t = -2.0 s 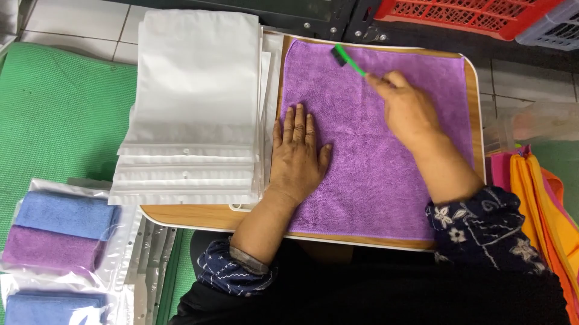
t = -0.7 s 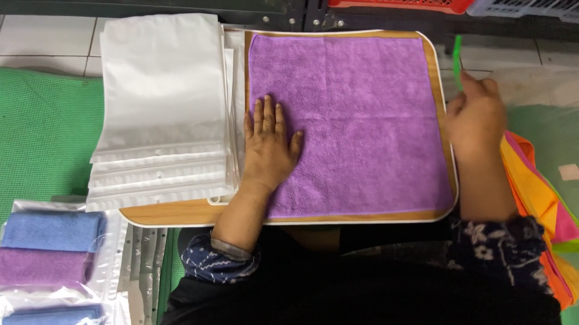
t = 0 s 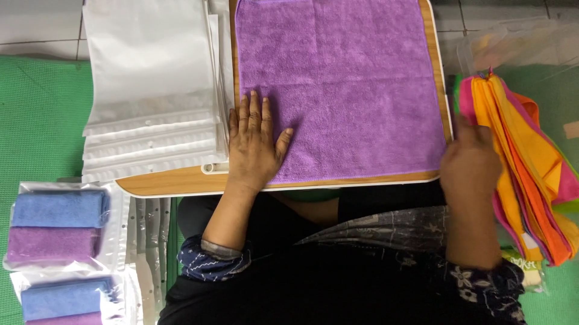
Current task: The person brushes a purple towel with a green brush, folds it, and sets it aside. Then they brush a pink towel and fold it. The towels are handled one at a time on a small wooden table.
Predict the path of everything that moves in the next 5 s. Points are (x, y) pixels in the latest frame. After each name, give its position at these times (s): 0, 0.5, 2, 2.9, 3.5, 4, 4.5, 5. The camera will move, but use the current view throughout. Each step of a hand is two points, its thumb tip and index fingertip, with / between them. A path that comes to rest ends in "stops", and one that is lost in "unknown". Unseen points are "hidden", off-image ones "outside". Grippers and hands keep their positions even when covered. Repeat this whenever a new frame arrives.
green brush: (457, 107) (359, 127) (458, 166) (317, 172) (361, 139) (453, 126) (385, 106) (312, 120)
right hand: (458, 143)/(459, 116) (378, 171)/(366, 146) (466, 204)/(463, 182) (351, 209)/(333, 189) (375, 163)/(377, 176) (460, 163)/(459, 142) (402, 147)/(390, 118) (345, 160)/(323, 134)

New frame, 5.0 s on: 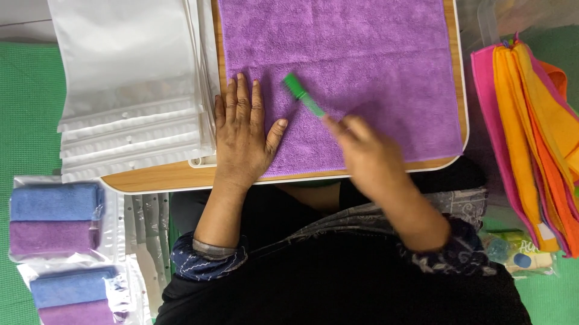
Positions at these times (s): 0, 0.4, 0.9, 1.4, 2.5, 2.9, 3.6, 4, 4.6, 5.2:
green brush: (310, 103) (432, 53) (415, 36) (327, 55) (291, 54) (274, 45) outside (318, 85) (321, 117) (324, 148)
left hand: (287, 121)/(257, 81) (289, 122)/(258, 81) (287, 124)/(256, 84) (285, 125)/(253, 85) (286, 128)/(251, 87) (287, 129)/(251, 86) (287, 133)/(253, 89) (285, 132)/(252, 89) (285, 129)/(253, 87) (285, 126)/(252, 86)
right hand: (347, 146)/(323, 119) (447, 102)/(438, 73) (442, 82)/(424, 51) (368, 75)/(342, 57) (337, 62)/(310, 56) (316, 55)/(295, 49) (444, 20)/outside (363, 122)/(337, 104) (362, 159)/(338, 139) (362, 187)/(342, 165)

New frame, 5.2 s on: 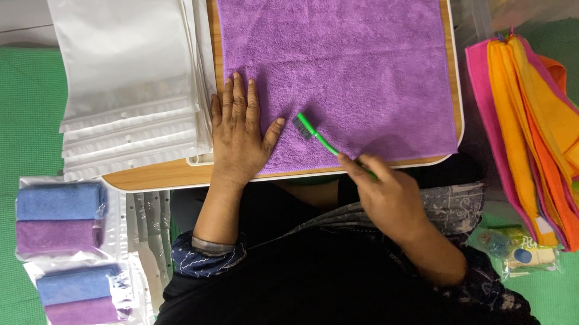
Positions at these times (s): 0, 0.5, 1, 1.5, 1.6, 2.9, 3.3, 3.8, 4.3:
purple towel: (337, 60) (337, 60) (337, 60) (337, 60) (343, 83) outside outside outside (370, 11)
green brush: (323, 141) (351, 152) (481, 121) (427, 6) (411, 4) hidden (472, 15) outside outside
left hand: (284, 120)/(251, 80) (284, 119)/(251, 78) (284, 117)/(254, 77) (255, 27)/outside (247, 21)/outside unknown
right hand: (361, 180)/(342, 158) (393, 189)/(377, 172) (497, 163)/(495, 142) (445, 26)/(459, 29) (442, 17)/(439, 10) outside (512, 56)/(495, 27) outside outside

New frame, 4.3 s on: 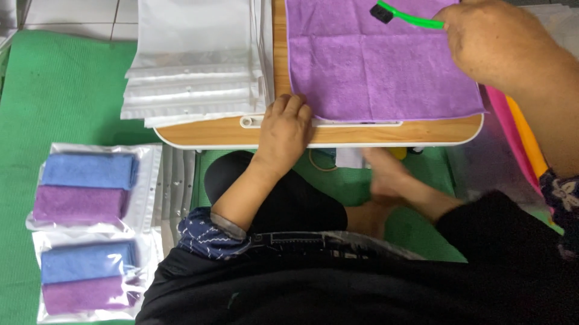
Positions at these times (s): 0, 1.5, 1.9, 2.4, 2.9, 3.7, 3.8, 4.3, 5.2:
purple towel: (378, 47) (343, 6) stops
green brush: (414, 19) (341, 60) (439, 61) (443, 98) (429, 119) (360, 125) (358, 123) (356, 126) (356, 71)
left hand: (310, 121)/(305, 112) (317, 122)/(314, 91) (321, 116)/(318, 87) (309, 119)/(307, 86) (291, 114)/(291, 81) (298, 148)/(300, 88) (282, 145)/(298, 98) (273, 133)/(295, 108) (307, 93)/(289, 56)
right hand: (457, 33)/(446, 29) (375, 90)/(358, 70) (449, 98)/(440, 73) (439, 139)/(438, 123) (433, 155)/(431, 138) (374, 143)/(378, 116) (379, 136)/(375, 114) (382, 140)/(373, 118) (374, 85)/(369, 87)

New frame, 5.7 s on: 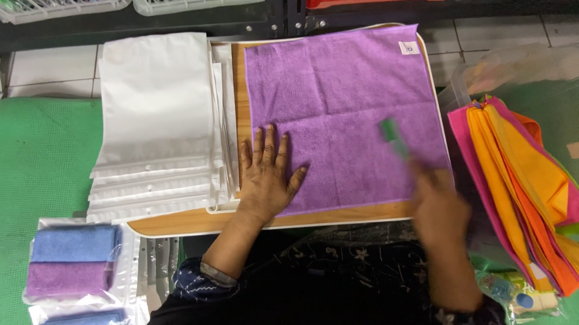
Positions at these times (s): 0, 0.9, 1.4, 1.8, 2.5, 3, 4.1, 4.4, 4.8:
green brush: (400, 147) (320, 159) (318, 156) (358, 98) (332, 65) (306, 61) (339, 136) (425, 143) (366, 137)
left hand: (307, 169)/(286, 134) (298, 155)/(279, 121) (297, 160)/(274, 123) (298, 162)/(275, 124) (300, 160)/(276, 123) (303, 160)/(280, 123) (304, 162)/(284, 128) (303, 165)/(282, 130) (298, 163)/(277, 131)
right hand: (417, 192)/(409, 165) (352, 188)/(336, 167) (365, 180)/(345, 159) (389, 134)/(369, 114) (360, 90)/(343, 81) (333, 92)/(317, 83) (371, 167)/(355, 144) (431, 169)/(428, 147) (385, 168)/(375, 154)

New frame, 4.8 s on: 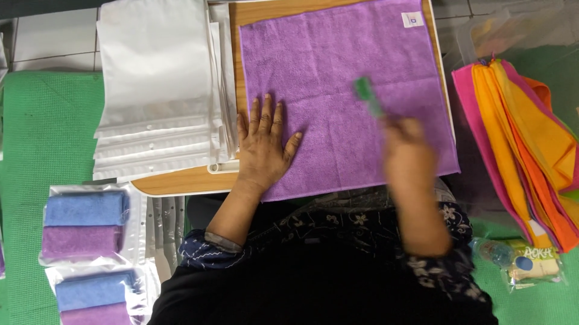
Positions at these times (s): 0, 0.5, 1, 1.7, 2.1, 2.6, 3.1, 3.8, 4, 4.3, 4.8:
green brush: (374, 106) (314, 139) (374, 123) (343, 152) (458, 138) (429, 135) (348, 128) (369, 108) (447, 94) (307, 129) (385, 88)
right hand: (392, 138)/(383, 123) (345, 167)/(330, 149) (394, 168)/(384, 145) (372, 188)/(361, 174) (464, 178)/(458, 153) (440, 179)/(436, 164) (376, 164)/(364, 147) (396, 148)/(384, 129) (451, 133)/(445, 112) (345, 155)/(330, 138) (401, 129)/(392, 109)

